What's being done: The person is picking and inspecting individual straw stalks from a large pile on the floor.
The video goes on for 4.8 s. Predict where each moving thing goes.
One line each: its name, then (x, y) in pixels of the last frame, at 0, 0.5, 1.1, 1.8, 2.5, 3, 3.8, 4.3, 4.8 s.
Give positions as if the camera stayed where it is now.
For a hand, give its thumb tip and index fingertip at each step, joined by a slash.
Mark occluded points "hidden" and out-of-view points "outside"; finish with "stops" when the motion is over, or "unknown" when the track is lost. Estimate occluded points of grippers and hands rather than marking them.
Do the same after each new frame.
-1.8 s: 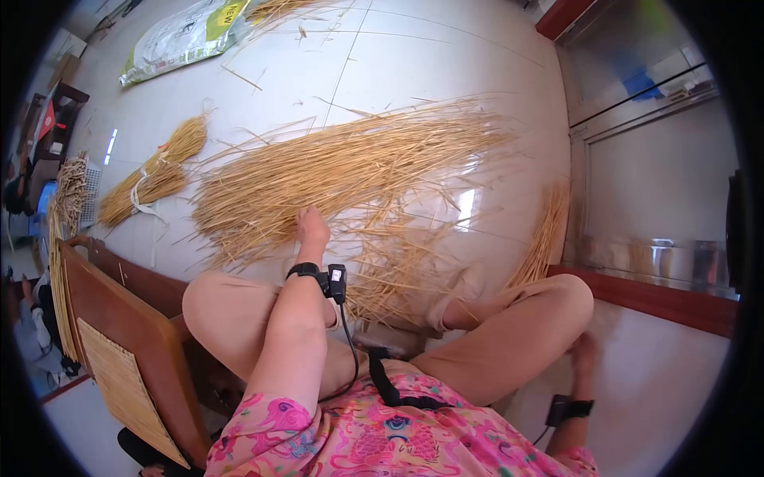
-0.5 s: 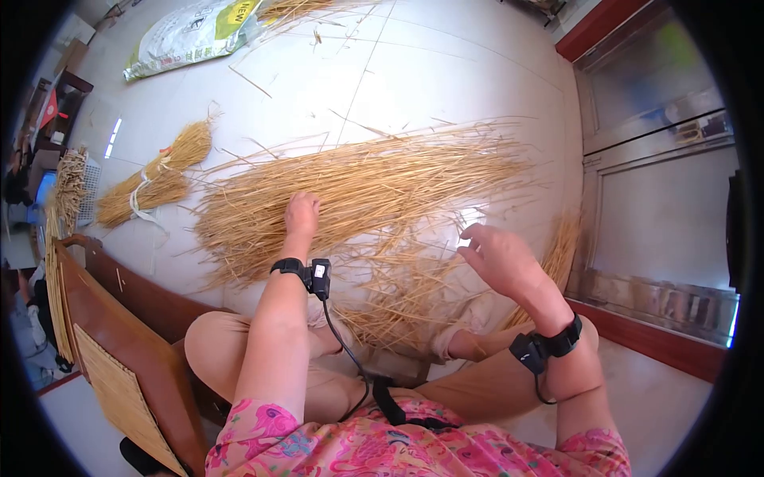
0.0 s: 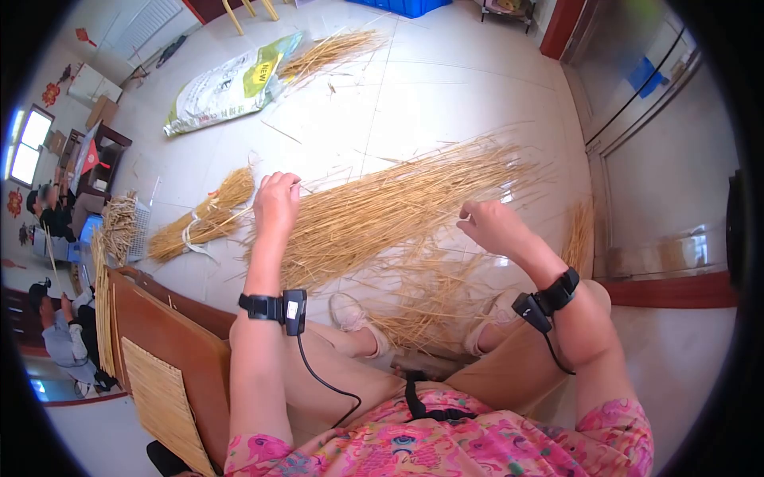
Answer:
long straw stalk: (328, 194) (471, 128) (510, 166) (501, 155) (512, 147) (493, 159) (482, 161) (501, 156) (507, 157)
left hand: (295, 185)/(296, 180) (400, 189)/(405, 185) (431, 200)/(433, 200) (417, 203)/(416, 207) (420, 206)/(432, 208) (432, 214)/(436, 218) (435, 212)/(437, 210) (431, 213)/(430, 211) (427, 216)/(425, 214)
right hand: (462, 222)/(467, 217) (454, 195)/(448, 189) (446, 192)/(446, 198) (524, 140)/(516, 147) (506, 145)/(497, 154) (458, 185)/(458, 196) (454, 188)/(457, 201) (454, 189)/(443, 201) (448, 196)/(439, 206)

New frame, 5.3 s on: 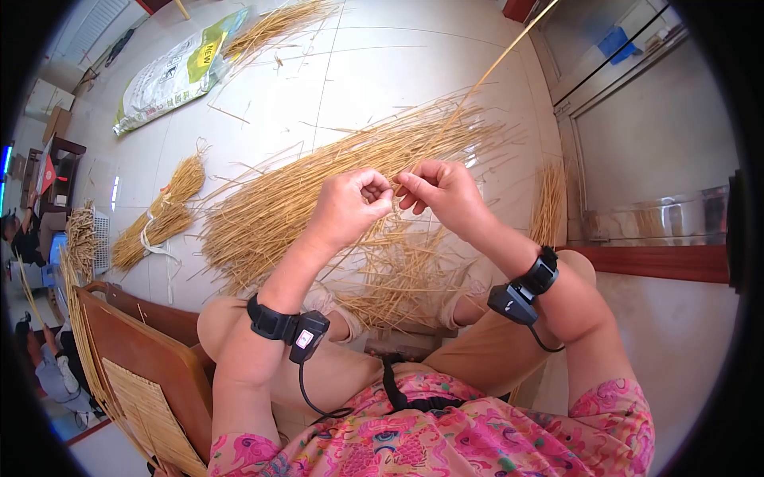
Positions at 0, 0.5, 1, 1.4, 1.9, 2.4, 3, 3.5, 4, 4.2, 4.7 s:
long straw stalk: (451, 120) (451, 119) (454, 115) (445, 118) (454, 117) (479, 130) (477, 114) (462, 119) (446, 121) stops
left hand: (389, 195)/(386, 193) (389, 200)/(390, 197) (386, 200)/(387, 198) (388, 199)/(389, 199) (383, 194)/(383, 194) (354, 171)/(356, 175) (383, 189)/(384, 183) (390, 186)/(395, 183) (393, 199)/(393, 197) stops
right hand: (402, 178)/(402, 189) (401, 176)/(405, 192) (401, 176)/(403, 192) (401, 174)/(405, 190) (401, 176)/(395, 184) (414, 159)/(403, 167) (462, 120)/(447, 128) (430, 142)/(425, 155) (416, 160)/(414, 172) (417, 160)/(411, 171) (413, 164)/(408, 174)

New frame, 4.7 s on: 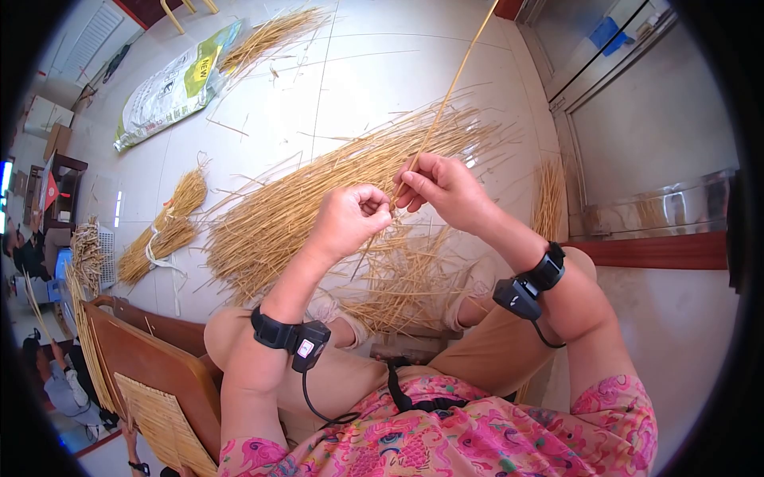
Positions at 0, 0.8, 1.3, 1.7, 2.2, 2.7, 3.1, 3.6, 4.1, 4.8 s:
long straw stalk: (432, 128) (433, 131) (430, 132) (429, 132) (431, 131) (457, 123) (430, 135) (428, 136) (433, 136) (440, 131)
left hand: (387, 210)/(388, 208) (390, 208)/(393, 209) (389, 209)/(391, 211) (386, 209)/(389, 210) (388, 208)/(388, 207) (347, 197)/(348, 198) (393, 204)/(399, 209) (390, 207)/(395, 213) (390, 211)/(394, 213) (393, 225)/(394, 227)
right hand: (405, 173)/(400, 183) (404, 179)/(404, 186) (402, 181)/(401, 189) (401, 183)/(400, 190) (400, 182)/(398, 188) (431, 145)/(419, 148) (416, 162)/(404, 166) (410, 171)/(397, 171) (418, 160)/(406, 164) (430, 147)/(420, 158)

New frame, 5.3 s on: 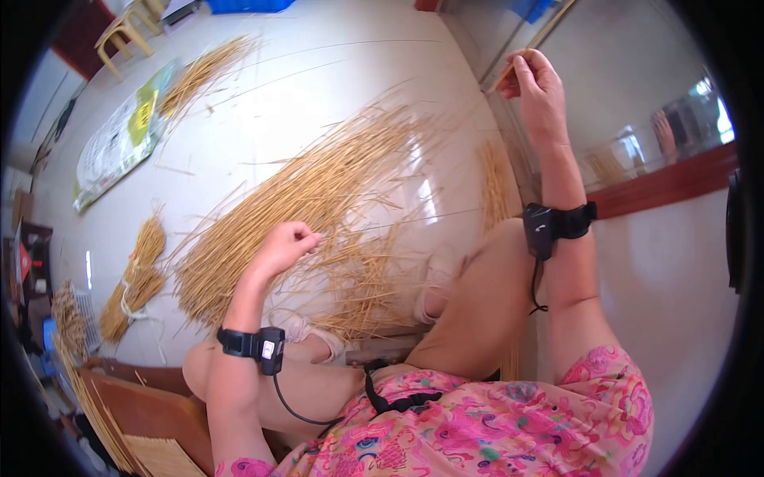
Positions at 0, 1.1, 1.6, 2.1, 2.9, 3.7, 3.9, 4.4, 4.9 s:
long straw stalk: hidden hidden hidden hidden hidden (259, 207) (260, 207) (229, 206) (208, 212)
left hand: (314, 240)/(312, 241) (291, 267)/(287, 262) (289, 276)/(279, 265) (265, 247)/(259, 241) (249, 240)/(246, 238) (236, 230)/(236, 227) (237, 232)/(235, 232) (220, 222)/(220, 217) (193, 226)/(195, 218)
right hand: (518, 58)/(508, 62) (538, 277)/(535, 280) (355, 189)/(357, 193) (341, 202)/(346, 195) (338, 197)/(343, 190) (338, 192)/(347, 187) (343, 190)/(353, 188) (353, 181)/(366, 180) (350, 185)/(362, 184)

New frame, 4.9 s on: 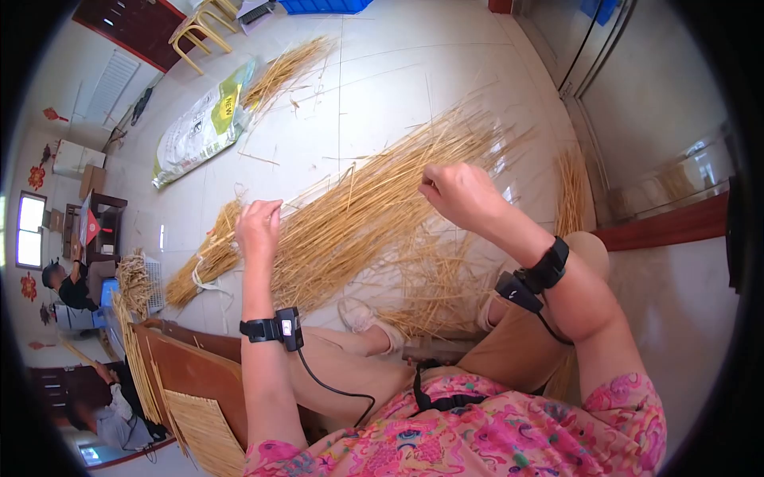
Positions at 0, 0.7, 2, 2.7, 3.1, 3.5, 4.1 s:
long straw stalk: (292, 200) (196, 212) (172, 181) (465, 128) (446, 132) (448, 140) (475, 122)
left hand: (277, 212)/(279, 205) (196, 220)/(198, 210) (147, 211)/(148, 198) (329, 178)/(322, 158) (360, 202)/(361, 195) (374, 201)/(376, 193) (258, 189)/(252, 185)
right hand: (426, 187)/(439, 187) (425, 185)/(437, 185) (424, 188)/(433, 186) (441, 134)/(435, 142) (461, 113)/(451, 122) (419, 157)/(418, 164) (466, 121)/(459, 134)

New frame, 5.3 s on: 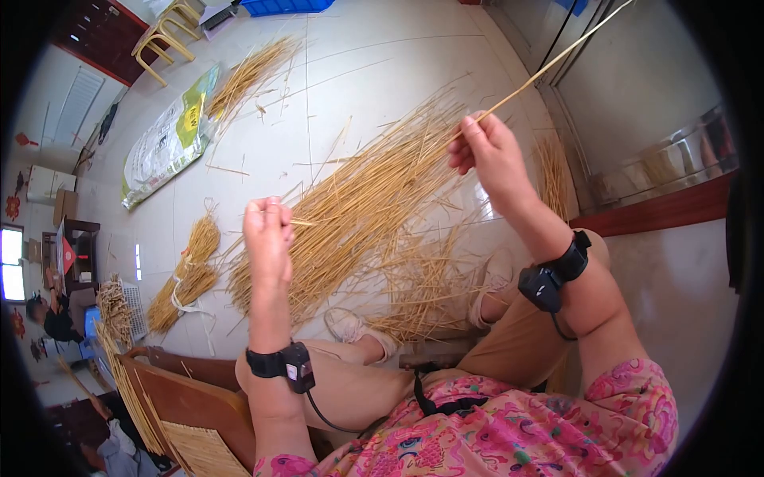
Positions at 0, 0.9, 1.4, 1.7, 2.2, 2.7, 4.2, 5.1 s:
long straw stalk: (472, 123) (486, 101) (454, 151) (448, 149) (453, 173) (452, 162) (465, 101) (439, 139)
left hand: (278, 198)/(281, 203) (334, 217)/(337, 207) (368, 211)/(369, 201) (367, 210)/(369, 200) (372, 214)/(374, 217) (367, 204)/(369, 207) (288, 211)/(277, 191) (375, 227)/(383, 221)
right hand: (464, 118)/(457, 134) (472, 99)/(464, 113) (412, 170)/(401, 172) (416, 163)/(412, 172) (389, 206)/(393, 208) (383, 213)/(386, 213) (540, 72)/(532, 74) (406, 171)/(408, 178)

